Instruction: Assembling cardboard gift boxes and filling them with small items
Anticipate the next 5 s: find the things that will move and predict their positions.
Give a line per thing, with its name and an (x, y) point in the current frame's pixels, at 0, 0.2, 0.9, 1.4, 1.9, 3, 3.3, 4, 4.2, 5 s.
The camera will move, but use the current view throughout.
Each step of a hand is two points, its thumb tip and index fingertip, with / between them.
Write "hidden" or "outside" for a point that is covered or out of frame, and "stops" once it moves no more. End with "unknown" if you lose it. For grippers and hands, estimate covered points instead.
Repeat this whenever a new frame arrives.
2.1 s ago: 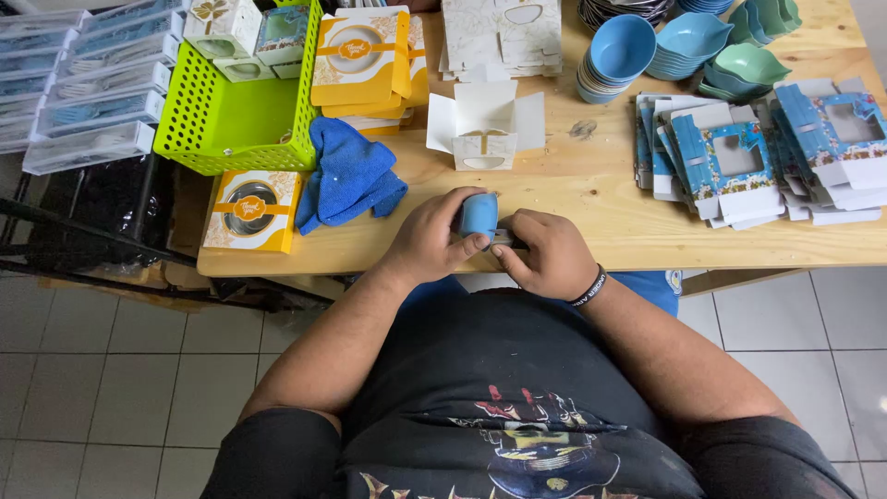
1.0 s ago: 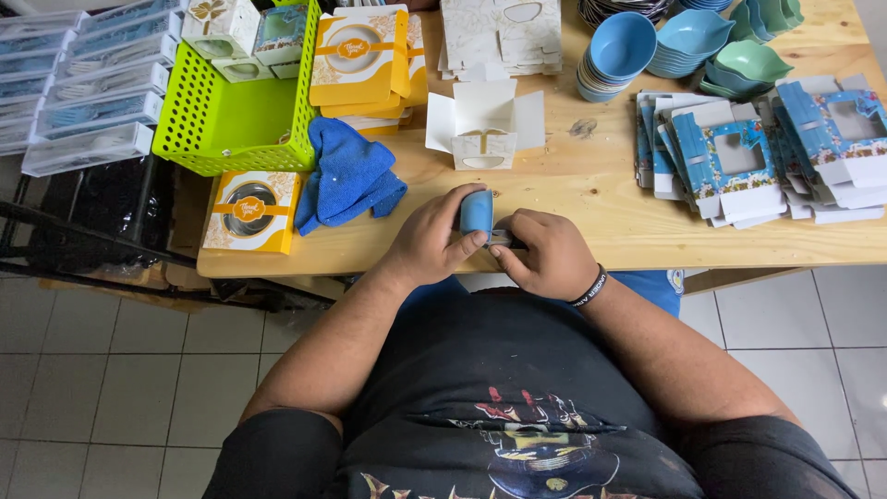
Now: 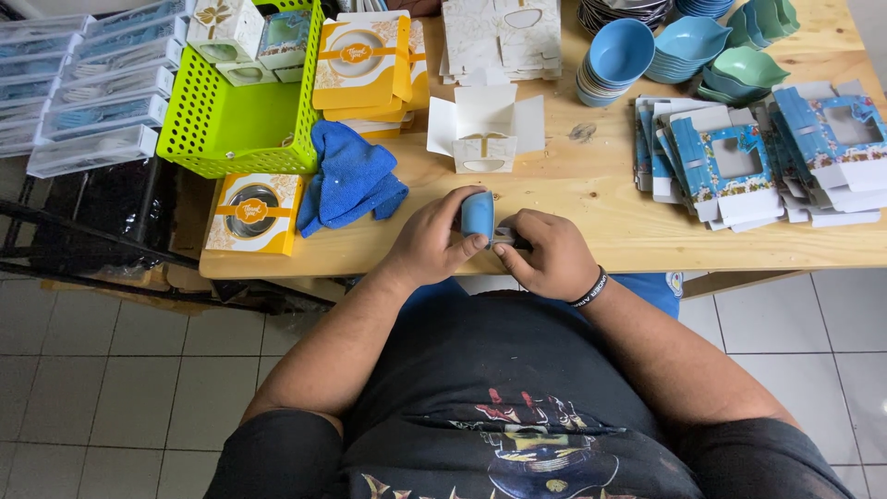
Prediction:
left hand: (488, 233)/(487, 184) (489, 236)/(486, 183) (490, 235)/(487, 182) (500, 254)/(494, 184) (492, 246)/(490, 185) stops
right hand: (498, 246)/(500, 229) (497, 245)/(501, 229) (500, 243)/(502, 226) (497, 252)/(502, 229) (508, 254)/(504, 243) (506, 247)/(503, 219) (505, 245)/(501, 216) stops

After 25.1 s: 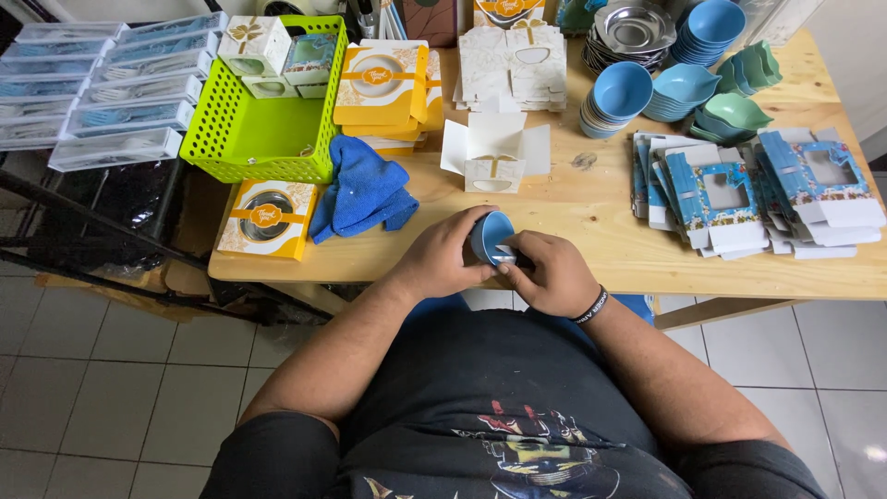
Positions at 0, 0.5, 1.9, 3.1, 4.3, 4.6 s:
small metal snips with black handle: (509, 254) (509, 253) (513, 251) (518, 248) (527, 244) (517, 253)
left hand: (489, 272)/(494, 206) (489, 272)/(494, 206) (495, 257)/(482, 192) (503, 271)/(498, 212) (504, 266)/(495, 204) (504, 269)/(497, 204)
right hand: (502, 265)/(504, 247) (501, 265)/(503, 246) (504, 260)/(504, 239) (513, 256)/(509, 237) (519, 248)/(518, 235) (511, 261)/(510, 242)

